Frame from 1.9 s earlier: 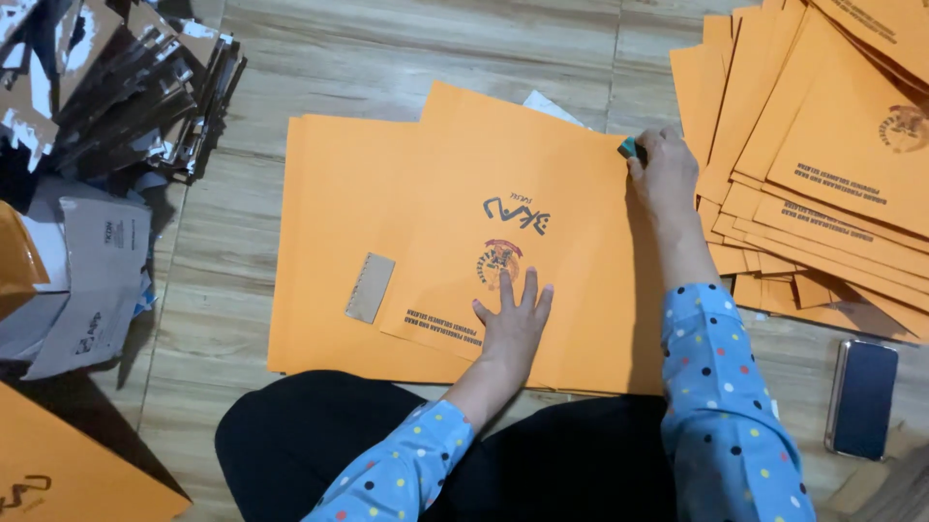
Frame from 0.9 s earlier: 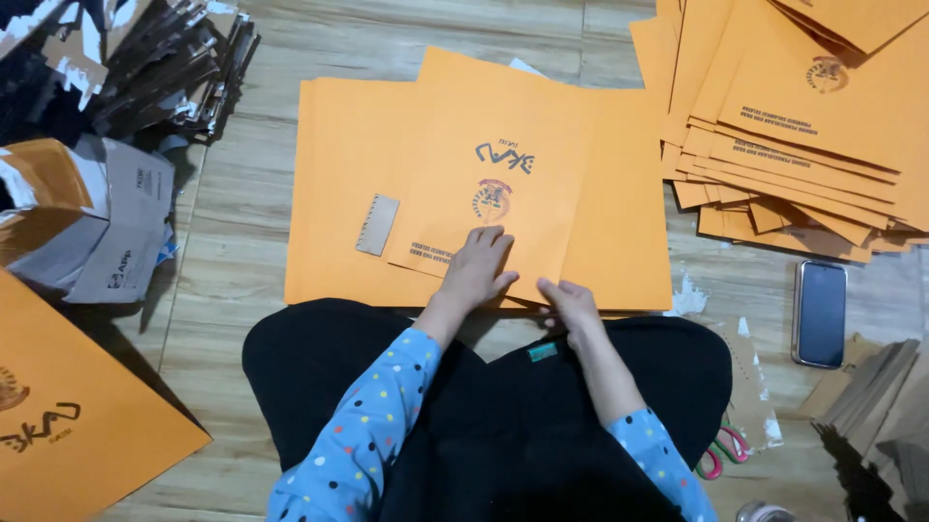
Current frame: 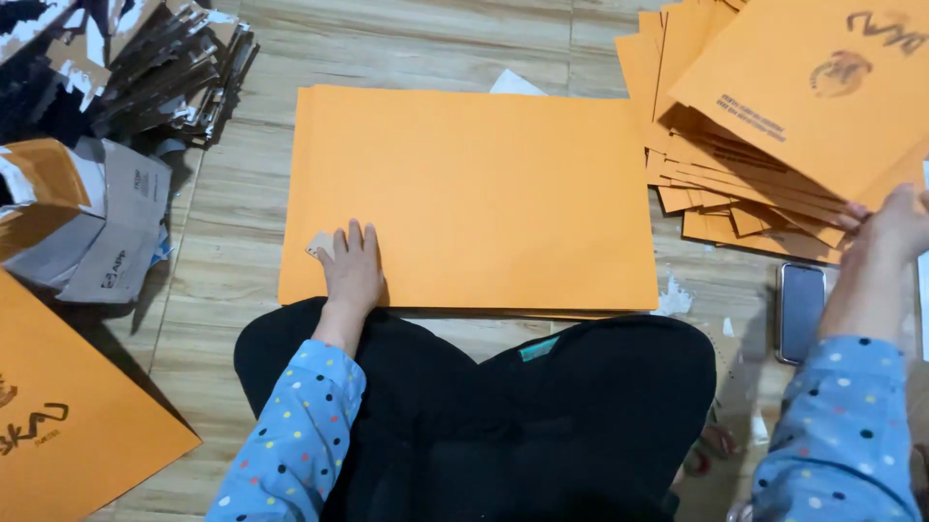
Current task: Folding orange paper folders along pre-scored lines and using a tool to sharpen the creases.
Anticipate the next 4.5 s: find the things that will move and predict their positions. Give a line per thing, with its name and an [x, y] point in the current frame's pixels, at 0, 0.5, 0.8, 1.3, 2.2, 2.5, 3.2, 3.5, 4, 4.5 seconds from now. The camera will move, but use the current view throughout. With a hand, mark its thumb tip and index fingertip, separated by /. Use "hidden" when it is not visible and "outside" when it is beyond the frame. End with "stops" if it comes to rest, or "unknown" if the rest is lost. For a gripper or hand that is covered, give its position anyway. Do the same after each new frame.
orange printed paper folder: [835, 70] [793, 95] stops
orange printed paper folder: [479, 200] [479, 200] [479, 200] [479, 199] [485, 202] [497, 194] [614, 75] [581, 120] [586, 99] [535, 189]
left hand: [379, 266]/[374, 229] [466, 311]/[472, 295] [469, 306]/[470, 296] [466, 309]/[470, 296] [468, 304]/[463, 283] [376, 285]/[385, 241] [374, 114]/[360, 92] [359, 162]/[338, 130] [389, 175]/[378, 160] [440, 217]/[426, 215]
right hand: [904, 201]/[893, 194] [657, 253]/[654, 247] [691, 261]/[688, 256] [683, 258]/[669, 254] [649, 196]/[647, 209] [651, 182]/[655, 179] [876, 172]/[889, 150] [758, 200]/[769, 188] [719, 210]/[734, 226] [571, 222]/[584, 209]

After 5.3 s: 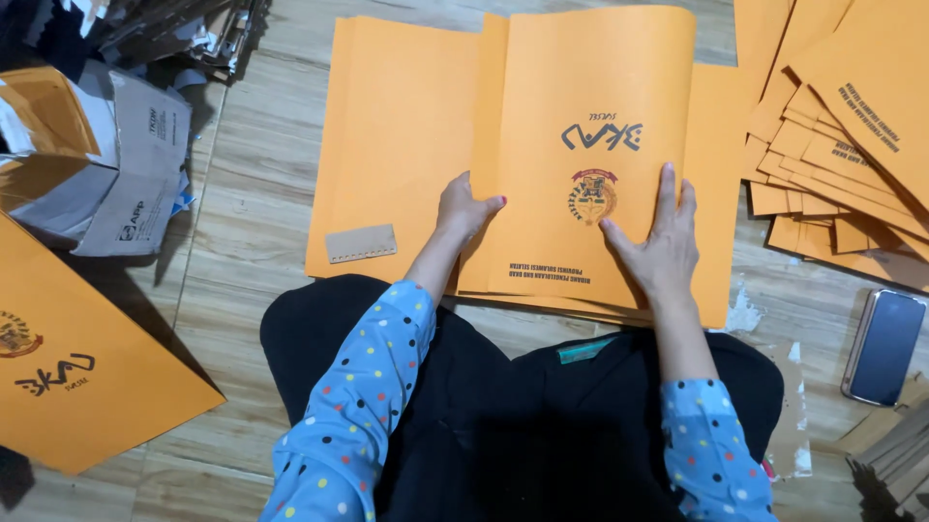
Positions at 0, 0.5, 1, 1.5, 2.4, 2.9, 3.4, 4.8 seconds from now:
small cardboard ruler: [360, 244] [385, 246] [409, 248] [472, 260] [464, 275] [467, 273] [467, 268] [457, 252]
left hand: [505, 202]/[488, 183] [402, 263]/[401, 202] [413, 268]/[403, 217] [460, 277]/[471, 236] [457, 300]/[469, 233] [467, 296]/[477, 221] [457, 303]/[471, 232] [459, 280]/[476, 235]

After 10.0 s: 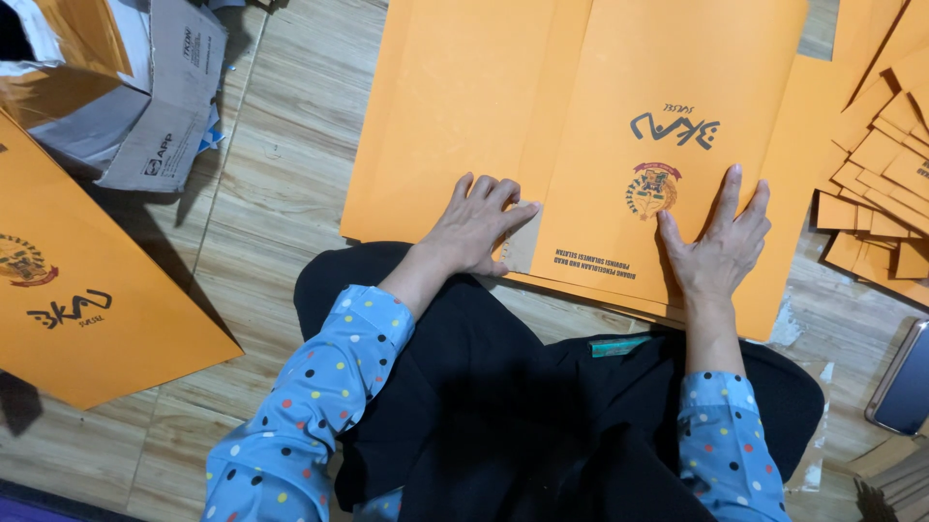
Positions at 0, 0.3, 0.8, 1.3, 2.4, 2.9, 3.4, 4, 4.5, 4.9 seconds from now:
left hand: [504, 266]/[534, 209] [503, 234]/[533, 212] [504, 238]/[532, 213] [502, 240]/[532, 211] [506, 245]/[516, 204] [507, 244]/[504, 201] [503, 247]/[518, 210] [496, 239]/[510, 216] [491, 234]/[507, 217] [496, 221]/[516, 213]

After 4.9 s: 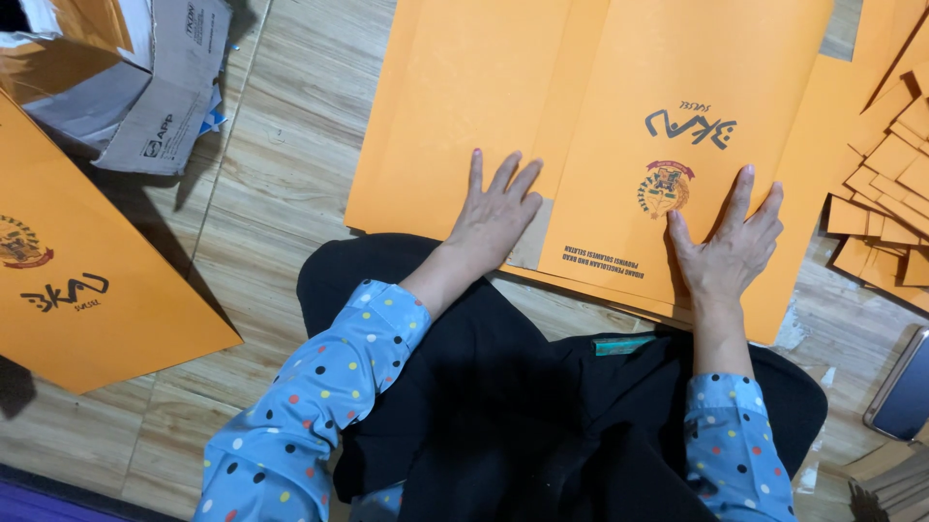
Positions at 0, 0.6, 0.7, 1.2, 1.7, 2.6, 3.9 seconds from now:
left hand: [503, 215]/[523, 208] [534, 256]/[538, 231] [536, 264]/[539, 231] [534, 272]/[541, 230] stops

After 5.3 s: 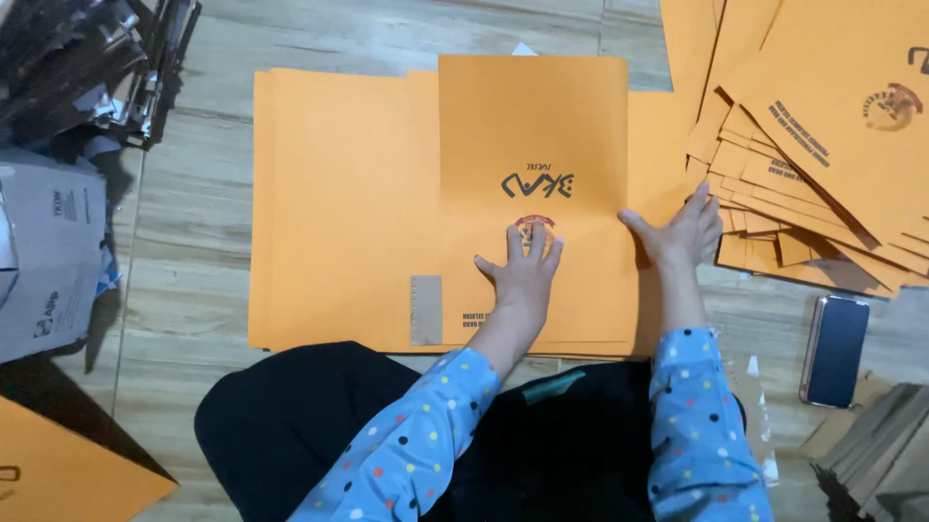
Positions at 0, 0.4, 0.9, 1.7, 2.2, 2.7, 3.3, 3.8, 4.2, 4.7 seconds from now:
orange printed paper folder: [525, 203] [524, 214] [521, 217] [464, 190] [465, 197] [468, 189] [465, 185] [467, 187] [465, 195] [466, 177]
small cardboard ruler: [425, 310] [425, 310] [425, 310] [425, 310] [425, 310] [425, 310] [425, 310] [425, 310] [320, 264] [330, 263]
teal plastic creasing tool: [552, 387] [552, 387] [552, 387] [552, 387] [502, 399] [520, 308] [612, 66] [515, 354] [498, 406] [498, 406]
left hand: [517, 301]/[555, 247] [521, 291]/[553, 249] [522, 291]/[557, 248] [532, 315]/[537, 305] [511, 333]/[532, 277] [495, 281]/[512, 249] [490, 280]/[512, 246] [474, 293]/[509, 246] [429, 293]/[401, 233] [411, 294]/[376, 242]
right hand: [618, 215]/[706, 184] [616, 98]/[706, 63] [615, 346]/[676, 285] [561, 391]/[535, 368] [517, 403]/[514, 389] [532, 313]/[532, 304] [611, 91]/[622, 79] [531, 366]/[531, 358] [522, 333]/[531, 318] [510, 311]/[523, 289]

